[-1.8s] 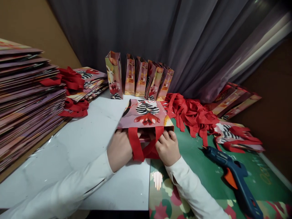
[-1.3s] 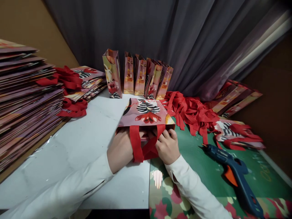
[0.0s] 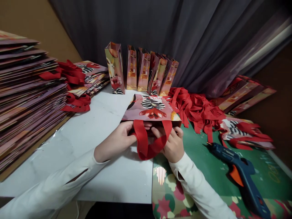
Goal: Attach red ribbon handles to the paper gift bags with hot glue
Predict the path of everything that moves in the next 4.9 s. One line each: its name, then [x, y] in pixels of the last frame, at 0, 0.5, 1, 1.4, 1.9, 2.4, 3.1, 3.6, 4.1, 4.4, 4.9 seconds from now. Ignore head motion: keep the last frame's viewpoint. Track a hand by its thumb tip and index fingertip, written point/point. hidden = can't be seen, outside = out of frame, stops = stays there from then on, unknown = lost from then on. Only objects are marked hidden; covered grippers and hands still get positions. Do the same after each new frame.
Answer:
left hand: [148, 133]/[152, 126] [126, 132]/[135, 122] [108, 91]/[105, 104] [98, 83]/[118, 98] [116, 96]/[119, 95] [97, 85]/[120, 101] [105, 88]/[118, 100] [102, 86]/[121, 82] [105, 88]/[124, 81] [120, 113]/[124, 112] [136, 131]/[141, 138]
right hand: [158, 136]/[150, 131] [163, 133]/[158, 132] [164, 133]/[158, 127] [164, 134]/[159, 129] [164, 133]/[158, 128] [164, 133]/[158, 128] [164, 133]/[157, 127] [165, 133]/[158, 128] [164, 133]/[157, 127] [161, 132]/[157, 131] [162, 131]/[157, 127]

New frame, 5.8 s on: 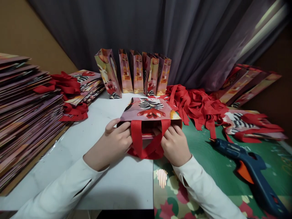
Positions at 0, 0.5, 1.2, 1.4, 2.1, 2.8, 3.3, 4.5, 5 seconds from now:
pink gift bag with red handles: [151, 116] [152, 116] [152, 116] [151, 117] [144, 118] [145, 115] [148, 114] [145, 119] [140, 119]
left hand: [129, 137]/[133, 142] [124, 133]/[127, 137] [120, 128]/[124, 133] [118, 128]/[121, 134] [138, 140]/[146, 135] [133, 139]/[143, 136] [126, 135]/[128, 142] [141, 140]/[145, 136] [139, 141]/[143, 139]
right hand: [160, 134]/[159, 137] [169, 133]/[166, 138] [170, 132]/[168, 136] [172, 133]/[168, 137] [156, 137]/[154, 142] [159, 134]/[158, 139] [165, 132]/[162, 137] [153, 140]/[150, 143] [151, 142]/[149, 146]

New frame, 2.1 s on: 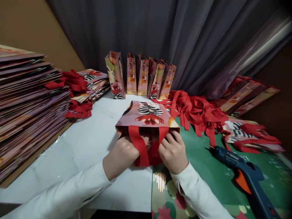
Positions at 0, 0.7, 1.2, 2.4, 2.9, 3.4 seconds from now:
left hand: [141, 142]/[148, 137] [137, 140]/[146, 138] [130, 135]/[131, 142] [144, 141]/[148, 137] [143, 143]/[145, 141] [135, 134]/[135, 140]
right hand: [158, 140]/[156, 145] [162, 137]/[160, 141] [167, 135]/[163, 140] [156, 142]/[152, 145] [154, 144]/[151, 148] [161, 136]/[158, 140]

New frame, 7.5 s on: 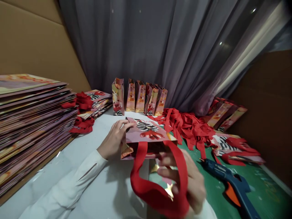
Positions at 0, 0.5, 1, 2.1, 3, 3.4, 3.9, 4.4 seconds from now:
pink gift bag with red handles: [147, 136] [146, 131] [148, 143] [134, 170] [149, 152] [148, 135] [141, 128] [119, 118]
left hand: [133, 140]/[135, 124] [124, 133]/[129, 125] unknown

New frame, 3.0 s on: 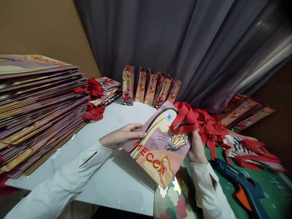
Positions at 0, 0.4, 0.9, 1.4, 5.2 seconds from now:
pink gift bag with red handles: [160, 145] [160, 127] [153, 120] [126, 107] [31, 40]
left hand: [148, 135]/[151, 129] [145, 124]/[147, 121] [137, 118]/[141, 113] [120, 108]/[126, 106] unknown
right hand: [188, 122]/[182, 120] [175, 129]/[175, 131] [162, 135]/[165, 133] unknown

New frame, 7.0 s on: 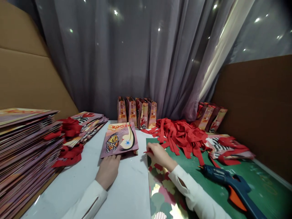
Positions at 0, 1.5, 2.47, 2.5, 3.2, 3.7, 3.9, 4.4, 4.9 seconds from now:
pink gift bag without handles: [120, 141] [114, 138] [116, 137] stops
red ribbon strip: [148, 151] [153, 161] [155, 160] [155, 160] [155, 162] [154, 162] [154, 161] stops
left hand: [112, 161]/[119, 157] [117, 156]/[118, 151] [121, 158]/[122, 150] stops
right hand: [149, 153]/[148, 153] [124, 158]/[123, 161] [126, 157]/[126, 165] [126, 157]/[126, 165] [127, 159]/[126, 161] [126, 158]/[125, 163] [125, 158]/[125, 166] [124, 158]/[127, 168] [126, 160]/[127, 170]

